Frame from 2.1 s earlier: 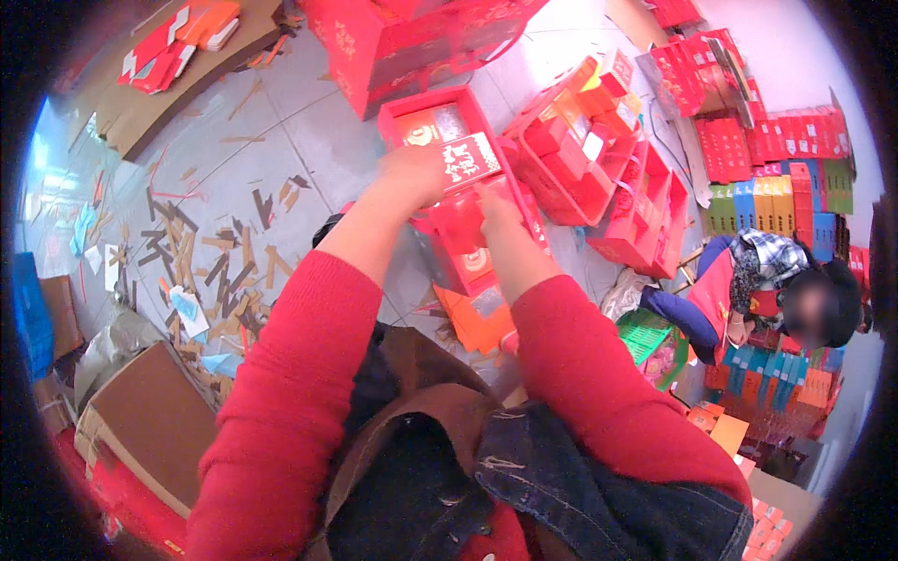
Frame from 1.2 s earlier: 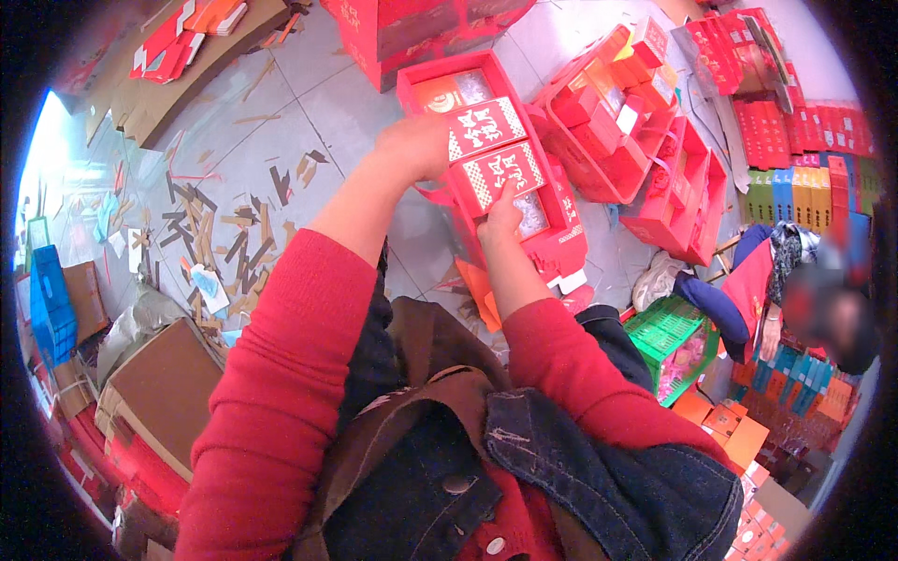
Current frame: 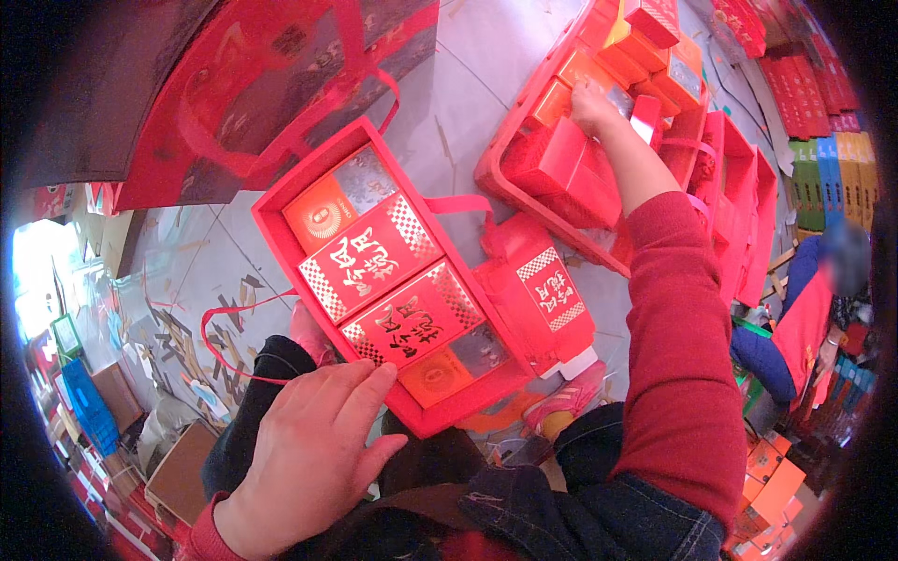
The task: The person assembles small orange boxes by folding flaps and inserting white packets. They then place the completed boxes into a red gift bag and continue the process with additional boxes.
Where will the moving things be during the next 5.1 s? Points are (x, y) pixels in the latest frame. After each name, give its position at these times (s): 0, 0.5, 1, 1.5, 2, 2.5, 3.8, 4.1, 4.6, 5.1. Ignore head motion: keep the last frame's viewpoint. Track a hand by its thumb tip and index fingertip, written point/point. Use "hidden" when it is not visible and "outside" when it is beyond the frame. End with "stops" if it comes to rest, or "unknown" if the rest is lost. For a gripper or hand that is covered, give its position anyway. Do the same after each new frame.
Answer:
red gift bag with ribbon handles: (390, 280) (390, 280) (390, 280) (390, 280) (390, 280) (390, 280) (390, 280) (390, 280) (398, 267) (421, 292)
small red box with gold lettering: (414, 323) (414, 323) (414, 323) (414, 323) (414, 323) (414, 323) (414, 323) (414, 323) (418, 292) (446, 333)
small orange box with silver patch: (589, 81) (595, 77) (290, 203) (334, 194) (333, 193) (333, 193) (333, 193) (333, 193) (332, 187) (350, 218)
small orange box with silver patch: hidden (585, 97) (585, 97) (585, 97) (585, 97) (577, 87) (441, 372) (452, 366) (453, 357) (482, 386)
left hand: (395, 446)/(386, 374) (416, 471)/(418, 415) (467, 457)/(470, 434) (465, 458)/(466, 438) (412, 488)/(428, 441) (373, 442)/(383, 376) (352, 390)/(357, 351) (338, 350)/(340, 313) (270, 194)/(253, 179) (302, 217)/(319, 216)
right hand: (571, 108)/(576, 82) (595, 109)/(608, 63) (330, 240)/(252, 179) (343, 237)/(297, 167) (480, 83)/(488, 70) (581, 122)/(602, 73) (477, 378)/(426, 334) (451, 389)/(446, 340) (476, 357)/(477, 349) (504, 396)/(501, 379)

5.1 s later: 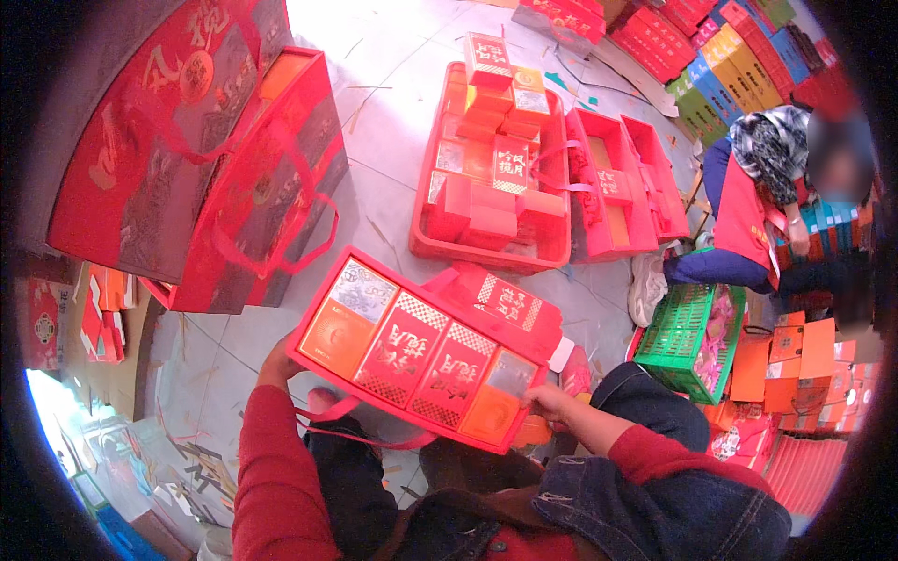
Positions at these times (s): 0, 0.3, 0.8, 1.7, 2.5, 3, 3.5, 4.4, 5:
red gift bag with ribbon handles: (421, 353) (438, 349) (284, 367) hidden hidden hidden hidden hidden hidden
small red box with gold lettering: (453, 374) (476, 375) (813, 247) hidden hidden hidden hidden hidden hidden
small orange box with silver patch: (348, 317) (401, 320) hidden hidden (56, 168) hidden hidden hidden hidden
small orange box with silver patch: (498, 397) (523, 405) (833, 279) hidden hidden hidden hidden hidden hidden
orange folding carton with white flaps: (509, 410) (509, 410) (509, 410) (509, 410) (509, 410) (509, 410) (509, 410) (509, 410) (524, 387)
left hand: (310, 329)/(321, 327) (317, 319)/(334, 318) (119, 518)/(109, 459) unknown
right hand: (521, 404)/(512, 393) (544, 392)/(542, 387) (819, 328)/(797, 283) unknown

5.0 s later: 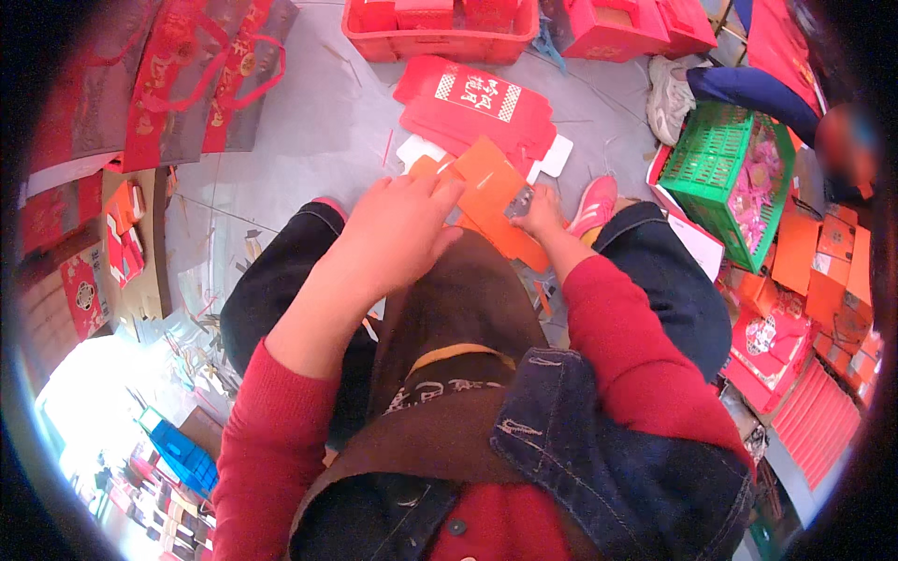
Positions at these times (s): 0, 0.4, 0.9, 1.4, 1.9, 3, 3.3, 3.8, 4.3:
orange folding carton with white flaps: (498, 196) (482, 216) (521, 125) (539, 148) (548, 175) (489, 139) (526, 143) (547, 138) (568, 153)
orange folding carton with white flaps: (432, 175) (428, 176) (500, 194) (566, 457) (507, 455) (529, 472) (529, 472) (529, 472) hidden
left hand: (451, 232)/(456, 187) (456, 235)/(463, 188) (469, 165)/(448, 137) (516, 246)/(506, 205) (515, 300)/(515, 258) (517, 344)/(553, 331) (536, 413)/(662, 384) (574, 456)/outside (603, 464)/(745, 408)
right hand: (512, 221)/(536, 192) (506, 214)/(520, 201) (582, 159)/(581, 152) (637, 257)/(682, 230) (705, 338)/(716, 345) (607, 358)/(592, 331) (625, 425)/(641, 412) (670, 557)/(759, 550) unknown

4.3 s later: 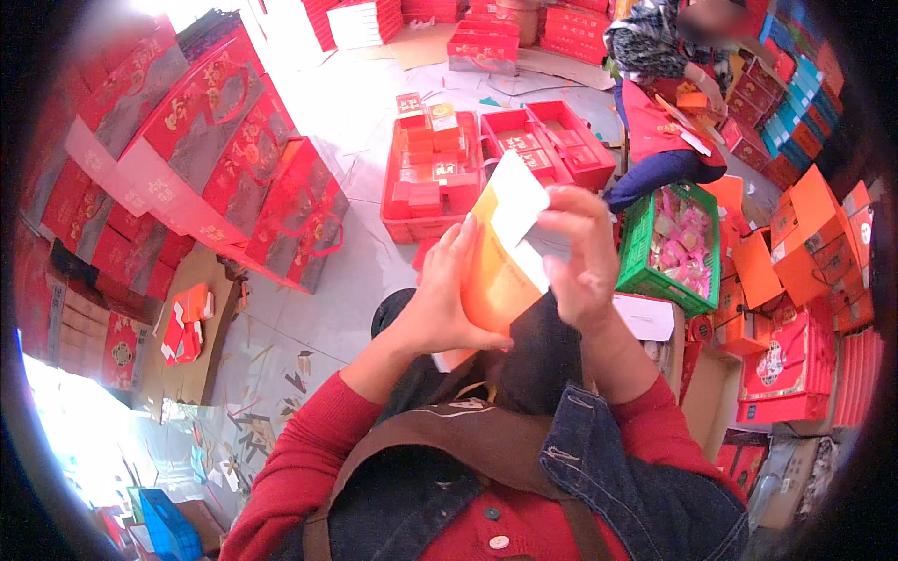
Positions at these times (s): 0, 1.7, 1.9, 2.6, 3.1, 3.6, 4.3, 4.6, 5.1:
orange folding carton with white flaps: (498, 259) (488, 288) (475, 311) (478, 335) (476, 331) (481, 330) (476, 337) stops
left hand: (506, 342)/(468, 216) (488, 289)/(463, 241) (477, 309)/(445, 264) (465, 292)/(472, 281) (463, 285)/(462, 265) (476, 298)/(470, 259) (475, 299)/(471, 261) (477, 302)/(478, 267) (479, 309)/(481, 270)
right hand: (547, 260)/(545, 214) (525, 258)/(551, 180) (480, 286)/(528, 241) (505, 296)/(506, 273) (505, 286)/(504, 275) (497, 282)/(485, 263) (496, 286)/(487, 270) (499, 289)/(491, 277) (488, 285)/(492, 280)

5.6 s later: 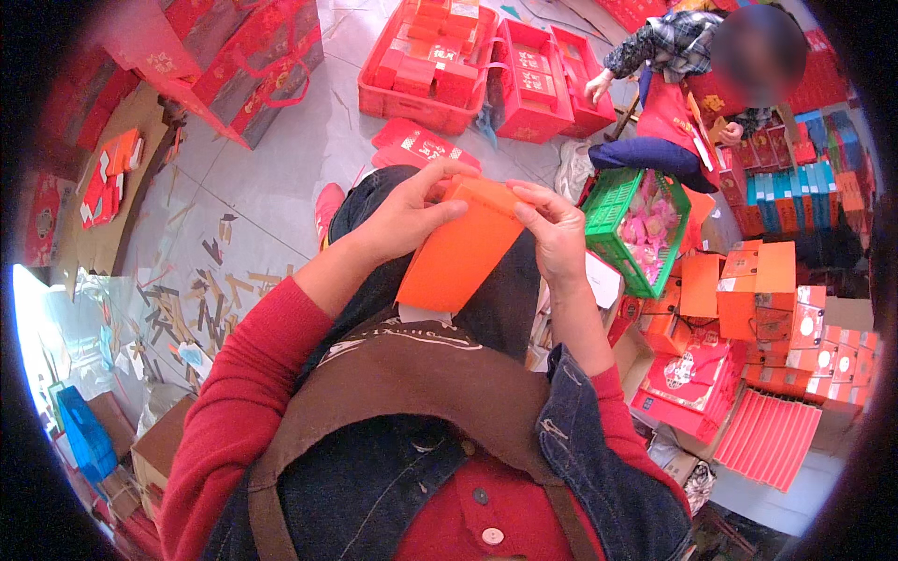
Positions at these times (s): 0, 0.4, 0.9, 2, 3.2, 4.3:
orange folding carton with white flaps: (460, 248) (457, 247) (453, 248) (466, 260) (450, 265) (446, 259)
left hand: (463, 203)/(475, 172) (459, 197)/(472, 164) (460, 190)/(468, 169) (476, 222)/(486, 183) (471, 220)/(472, 173) (456, 216)/(462, 192)
right hand: (516, 207)/(516, 190) (508, 201)/(508, 187) (501, 215)/(501, 191) (505, 215)/(500, 205) (487, 228)/(476, 205) (485, 223)/(490, 204)

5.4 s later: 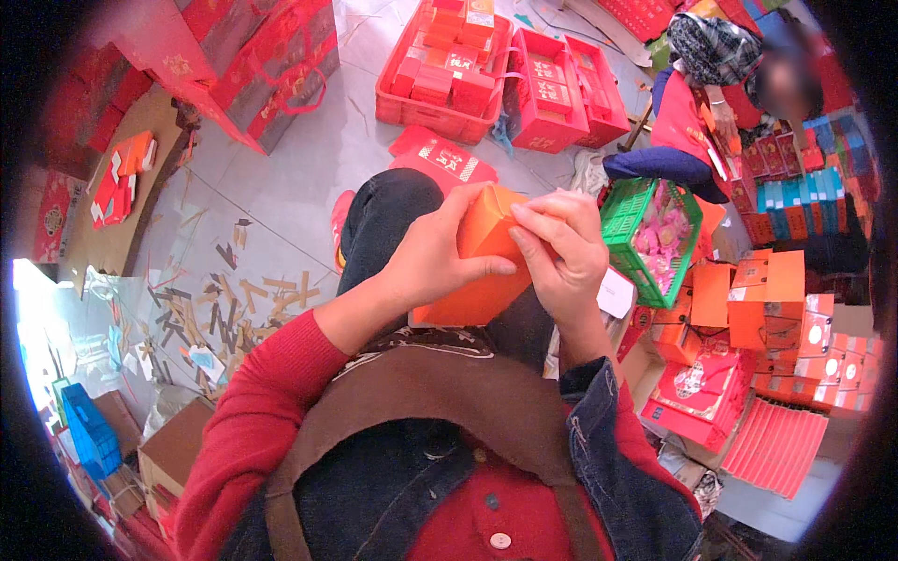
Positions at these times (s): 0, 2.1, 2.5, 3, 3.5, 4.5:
orange folding carton with white flaps: (477, 264) (420, 181) (452, 202) (463, 188) (457, 186) (547, 182)
white wrapped mooncake packet: hidden (548, 315) (592, 313) (561, 245) (538, 239) hidden
left hand: (508, 266)/(483, 187) (427, 86)/(435, 97) (434, 135)/(454, 140) (388, 141)/(408, 143) (385, 142)/(402, 143) (472, 223)/(479, 190)
right hand: (516, 232)/(521, 212) (532, 308)/(530, 316) (606, 335)/(596, 328) (585, 293)/(588, 282) (568, 271)/(573, 251) (595, 231)/(638, 207)

